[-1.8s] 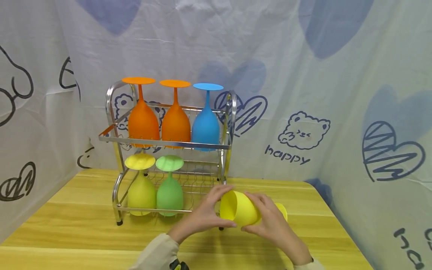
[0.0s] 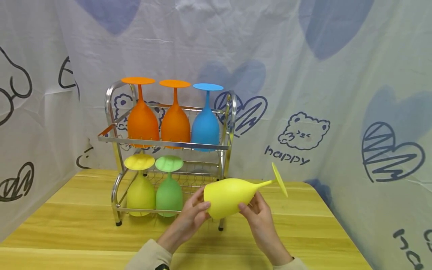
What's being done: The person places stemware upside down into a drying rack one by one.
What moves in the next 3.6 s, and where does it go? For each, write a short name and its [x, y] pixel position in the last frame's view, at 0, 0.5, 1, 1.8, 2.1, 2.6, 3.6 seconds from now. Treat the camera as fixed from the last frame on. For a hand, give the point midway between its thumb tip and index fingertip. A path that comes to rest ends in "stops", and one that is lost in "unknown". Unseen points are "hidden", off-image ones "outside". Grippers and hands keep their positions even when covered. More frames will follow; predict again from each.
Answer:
yellow plastic wine glass: [236, 195] [231, 199] [225, 197] [213, 193] [206, 190] [201, 188] [199, 192]
left hand: [211, 190] [198, 194] [138, 194] [120, 179] stops
right hand: [237, 190] [231, 195] [223, 196] [209, 193] [205, 189] [199, 184] [201, 185]

